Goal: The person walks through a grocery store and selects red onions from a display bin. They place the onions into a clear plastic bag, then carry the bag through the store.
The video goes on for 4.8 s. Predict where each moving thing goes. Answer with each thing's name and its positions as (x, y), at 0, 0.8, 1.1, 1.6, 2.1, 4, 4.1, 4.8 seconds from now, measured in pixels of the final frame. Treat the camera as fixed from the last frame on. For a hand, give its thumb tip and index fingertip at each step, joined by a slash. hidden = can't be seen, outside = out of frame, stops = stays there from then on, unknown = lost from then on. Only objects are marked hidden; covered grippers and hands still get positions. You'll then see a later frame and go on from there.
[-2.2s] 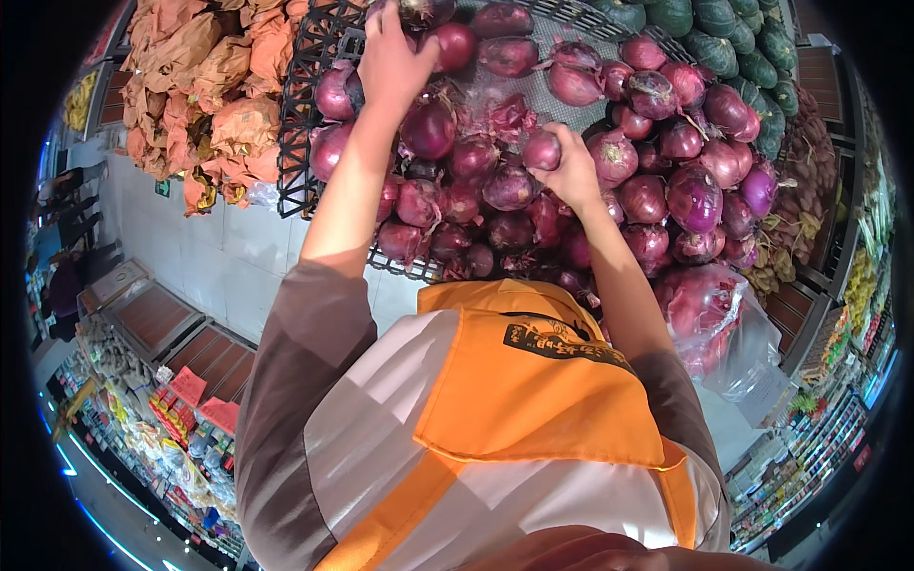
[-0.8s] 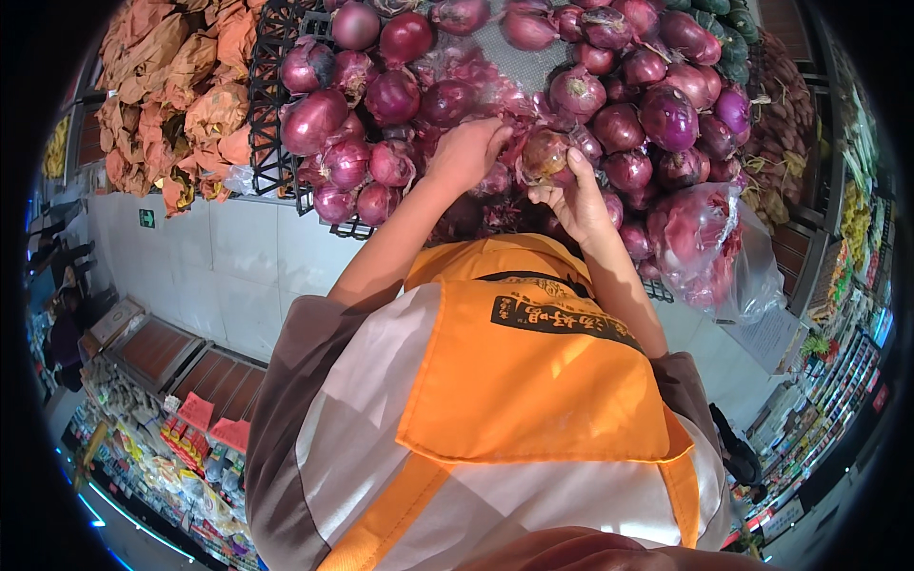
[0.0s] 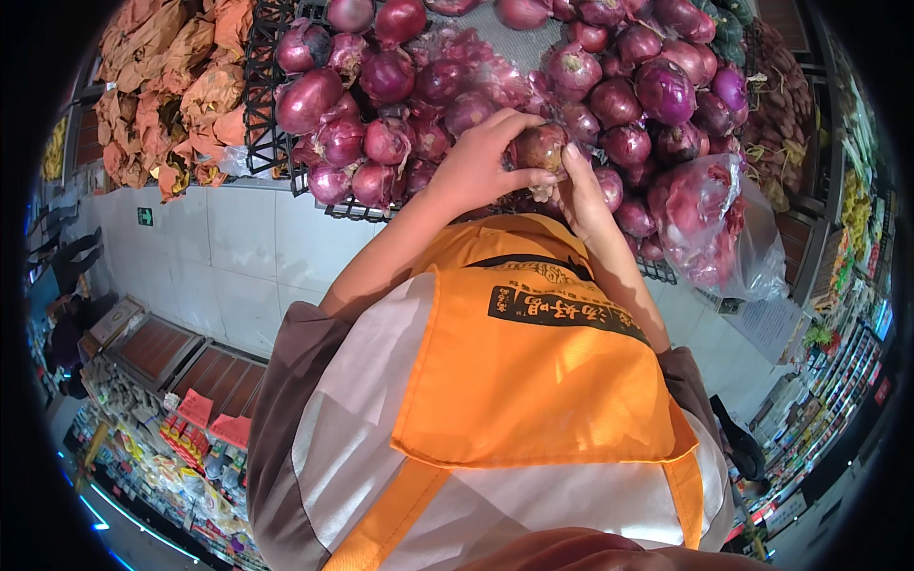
red onion with brownish blemished skin: (540, 148) (538, 142) (551, 154) (552, 150) (551, 156) (612, 193) (613, 192) (573, 185)
left hand: (551, 180)/(539, 123) (543, 159)/(526, 112) (532, 157)/(526, 120) (536, 146)/(528, 123) (529, 142)/(526, 134) (580, 205)/(585, 195) (580, 203)/(587, 184) (549, 173)/(552, 154)
right hand: (566, 145)/(538, 141) (525, 183)/(552, 118) (529, 180)/(556, 123) (547, 164)/(555, 126) (585, 135)/(543, 143) (613, 199)/(624, 167) (613, 195)/(622, 167) (585, 175)/(575, 162)

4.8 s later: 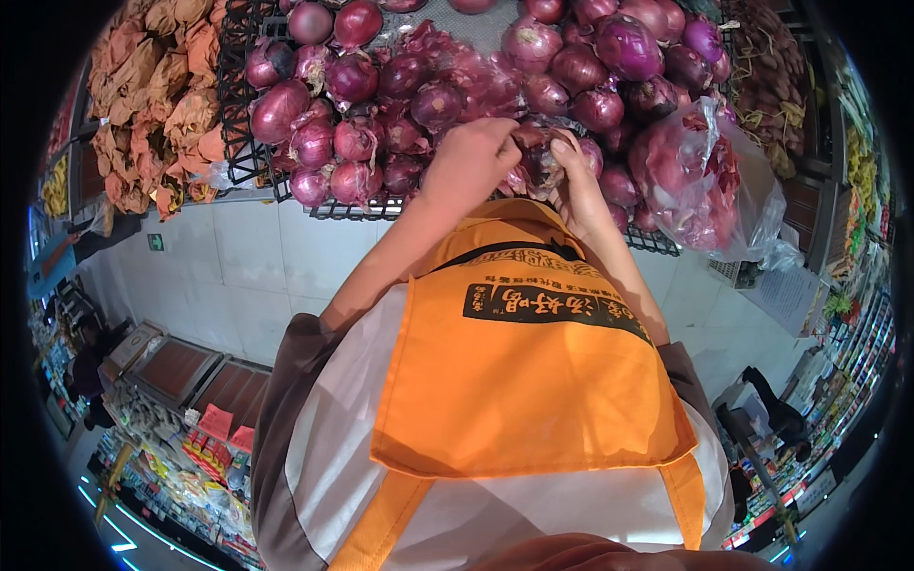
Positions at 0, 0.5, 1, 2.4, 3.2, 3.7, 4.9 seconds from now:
red onion with brownish blemished skin: (540, 154) (534, 143) (632, 172) hidden hidden hidden hidden
clear plastic bag of onion scraps: (700, 181) (700, 181) (700, 181) (708, 172) (646, 219) (641, 212) (643, 207)
smooth crimson onion: (357, 23) (357, 23) (357, 23) (366, 18) outside (564, 22) (564, 22)
left hand: (510, 144)/(512, 125) (525, 153)/(513, 119) (517, 100)/(526, 91) (386, 37)/(345, 6) outside (423, 10)/outside outside
right hand: (551, 142)/(542, 132) (548, 155)/(546, 119) (612, 195)/(669, 148) (848, 282)/(833, 294) (761, 337)/(759, 303) (776, 342)/(776, 278) (790, 322)/(786, 257)

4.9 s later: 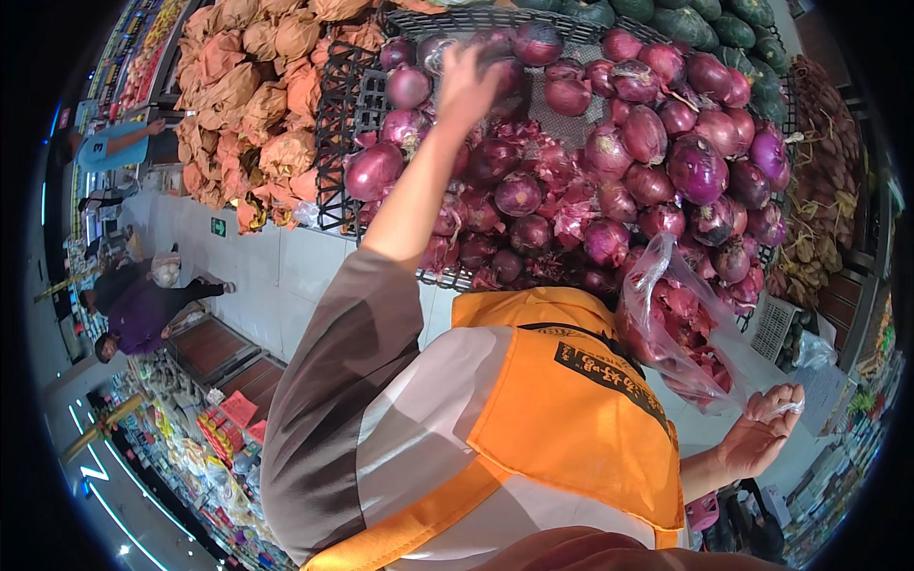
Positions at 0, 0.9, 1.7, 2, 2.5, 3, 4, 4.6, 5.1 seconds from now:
red onion with flaky skin: (406, 131) (405, 85) (393, 78) (401, 83) (394, 84) stops
glossy purple onion: (439, 153) (439, 153) (439, 153) (439, 153) (450, 143) (642, 41) (632, 39) stops
small purple onion: (398, 54) (398, 54) (398, 54) (398, 54) (398, 54) (398, 54) (430, 36) (408, 38) (408, 38)
left hand: (497, 69)/(472, 45) (427, 106)/(374, 87) (398, 93)/(373, 54) (401, 92)/(385, 66) (447, 165)/(454, 122) (636, 47)/(629, 45) (432, 40)/(436, 48) (497, 179)/(492, 161) (509, 139)/(492, 124)
right hand: (781, 447)/(796, 386) (780, 432)/(792, 371) (790, 412)/(799, 356) (790, 419)/(798, 360) (787, 416)/(796, 365) (781, 435)/(791, 389) (784, 424)/(794, 374) stops

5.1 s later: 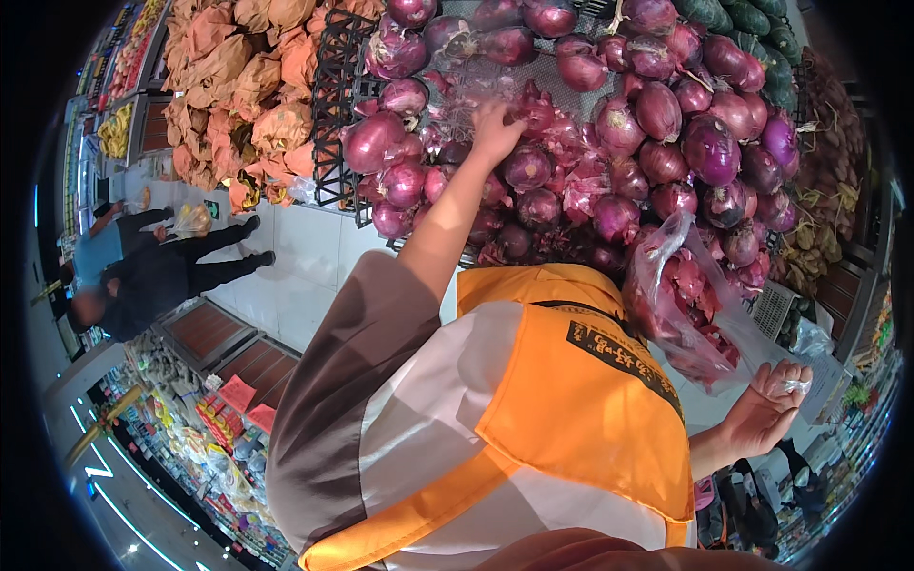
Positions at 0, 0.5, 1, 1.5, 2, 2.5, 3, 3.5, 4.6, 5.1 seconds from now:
clear plastic bag of onion scraps: (688, 300) (687, 297) (684, 302) (686, 310) (694, 340) (697, 338) (694, 337) (678, 303) (697, 338) (692, 325)
round red onion: (527, 167) (527, 167) (530, 167) (522, 142) (679, 137) (653, 109) hidden hidden hidden hidden
handful of loose onion skins: (571, 154) (571, 154) (571, 154) (571, 154) (571, 154) (571, 154) (571, 154) (583, 166) (699, 298) hidden
left hand: (515, 111)/(497, 96) (526, 126)/(520, 107) (515, 189)/(531, 147) (509, 158)/(525, 125) (687, 162)/(678, 105) (689, 75)/(672, 52) (512, 116)/(493, 87) (587, 188)/(592, 134) (690, 289)/(713, 290) (666, 323)/(708, 270)
right hand: (795, 413)/(804, 366) (794, 412)/(803, 363) (791, 412)/(801, 364) (772, 453)/(792, 390) (708, 523)/(766, 430) (706, 517)/(752, 438) (738, 535)/(794, 428) (749, 499)/(792, 374) (749, 459)/(778, 333) (761, 475)/(790, 345)

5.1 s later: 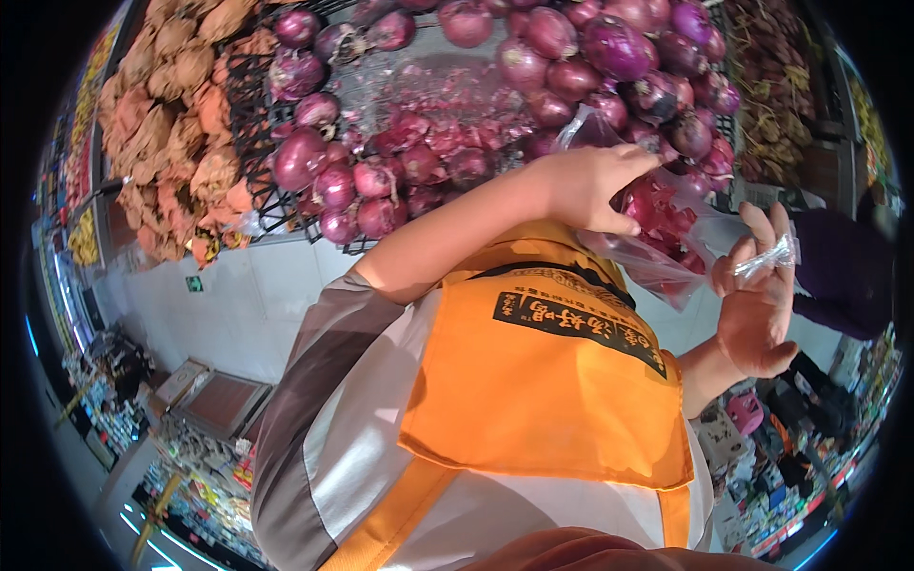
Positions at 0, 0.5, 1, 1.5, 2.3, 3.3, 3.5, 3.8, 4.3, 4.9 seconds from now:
clear plastic bag of onion scraps: (650, 214) (665, 172) (665, 168) (663, 167) (657, 156) (657, 162) (652, 160) (651, 161) (650, 168) (657, 175)
left hand: (628, 229)/(655, 161) (435, 134)/(393, 103) (470, 124)/(463, 99) (476, 113)/(468, 96) (506, 127)/(523, 114) (429, 145)/(491, 134) (434, 142)/(492, 145) (443, 134)/(479, 132) (440, 147)/(476, 144) (465, 88)/(492, 83)
right hand: (798, 356)/(775, 202) (831, 345)/(830, 222) (826, 335)/(829, 225) (831, 318)/(829, 220) (822, 311)/(823, 216) (802, 323)/(812, 238) (798, 325)/(810, 239) (787, 328)/(805, 246) (772, 347)/(796, 260) (756, 324)/(784, 229)

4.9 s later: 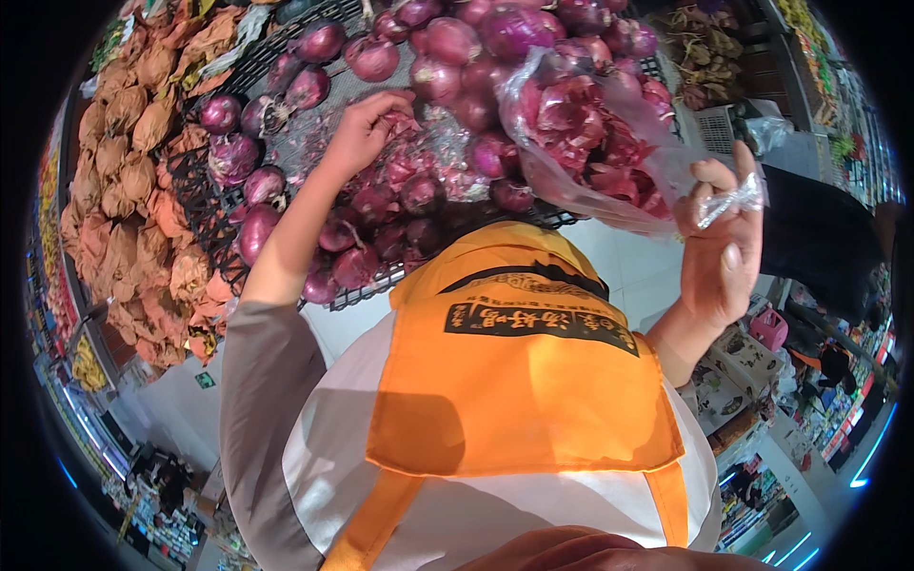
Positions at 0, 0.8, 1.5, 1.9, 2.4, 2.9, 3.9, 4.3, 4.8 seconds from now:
clear plastic bag of onion scraps: (586, 143) (598, 169) (702, 201) (691, 228) (702, 181) (689, 225) (681, 205) (704, 244) (692, 242)
dark purple onion: (421, 194) (421, 194) (421, 194) (421, 194) (425, 174) (567, 126) stops
round red onion: hidden (368, 209) (368, 209) (368, 209) (368, 209) (368, 209) (380, 170) (556, 91) (594, 94)
left hand: (388, 122)/(412, 109) (370, 211)/(349, 176) (544, 157)/(507, 106) (523, 172)/(510, 129) (447, 180)/(421, 156) (566, 163)/(550, 116) (351, 169)/(389, 154) (570, 119)/(545, 62) (433, 151)/(417, 123)
right hand: (730, 251)/(731, 146) (789, 232)/(755, 136) (841, 389)/(857, 249) (836, 399)/(859, 265) (846, 402)/(871, 262) (836, 405)/(862, 261) (839, 386)/(857, 262) (812, 427)/(835, 312) (815, 431)/(855, 297)

